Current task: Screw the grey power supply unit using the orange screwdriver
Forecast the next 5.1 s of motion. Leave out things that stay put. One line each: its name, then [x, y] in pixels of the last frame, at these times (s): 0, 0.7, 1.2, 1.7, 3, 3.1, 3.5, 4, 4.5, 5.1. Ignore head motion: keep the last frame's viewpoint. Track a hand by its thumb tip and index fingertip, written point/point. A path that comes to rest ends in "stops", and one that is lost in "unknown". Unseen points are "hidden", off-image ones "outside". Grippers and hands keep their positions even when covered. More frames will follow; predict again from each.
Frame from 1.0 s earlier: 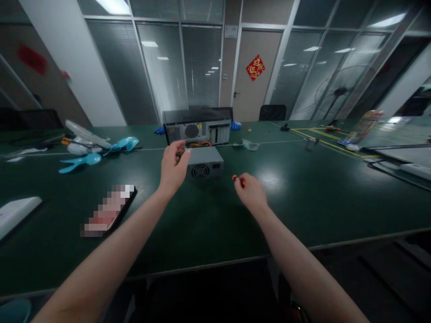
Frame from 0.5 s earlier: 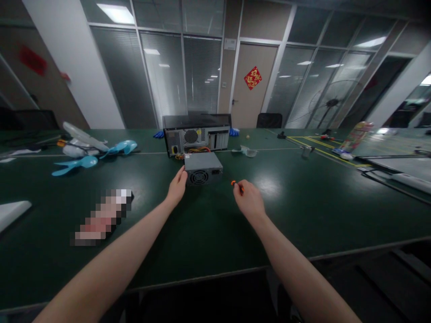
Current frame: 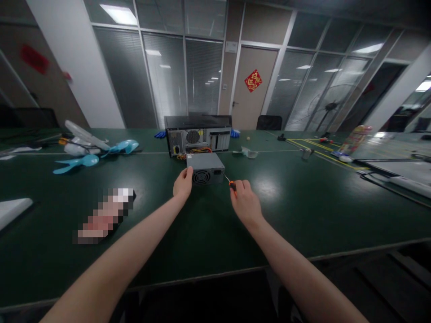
orange and black screwdriver: [232, 186] [228, 191] [224, 194] [224, 197] stops
left hand: [190, 169]/[190, 170] [197, 174]/[194, 177] [225, 193]/[229, 195] [225, 196]/[230, 197] stops

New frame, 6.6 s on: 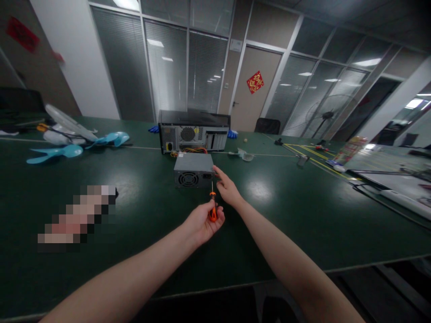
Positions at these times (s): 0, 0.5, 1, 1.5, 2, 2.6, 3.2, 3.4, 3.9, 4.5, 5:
orange and black screwdriver: [213, 203] [212, 202] [214, 203] [213, 203] [213, 202] [213, 202] [213, 202] [214, 202] [213, 202] [205, 203] [204, 203]

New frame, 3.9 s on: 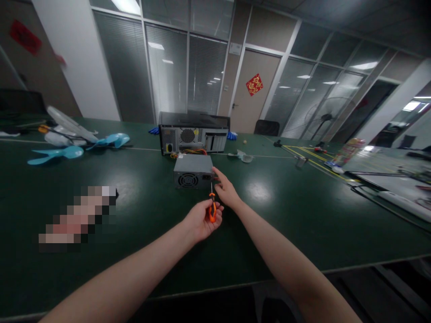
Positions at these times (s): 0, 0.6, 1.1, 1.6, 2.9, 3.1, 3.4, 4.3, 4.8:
orange and black screwdriver: [212, 203] [204, 204] [203, 204] [204, 203] [195, 200] [198, 200] [199, 201] stops
left hand: [213, 200]/[218, 203] [205, 199]/[209, 203] [205, 199]/[208, 202] [204, 199]/[209, 201] [194, 198]/[197, 204] [198, 200]/[199, 204] [194, 200]/[202, 202] [199, 201]/[207, 203] [200, 200]/[208, 202]

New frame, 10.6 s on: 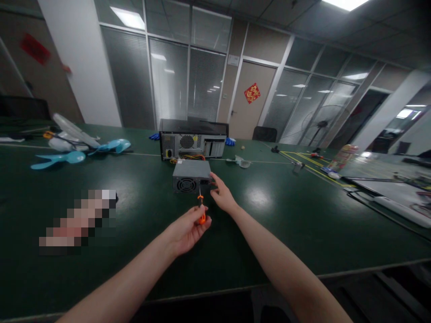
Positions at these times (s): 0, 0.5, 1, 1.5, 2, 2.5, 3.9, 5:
left hand: [203, 207]/[204, 207] [201, 210]/[203, 211] [202, 217]/[204, 208] [204, 217]/[204, 212] [202, 219]/[205, 212] [196, 215]/[199, 210] [201, 221]/[202, 213] [200, 217]/[203, 214]

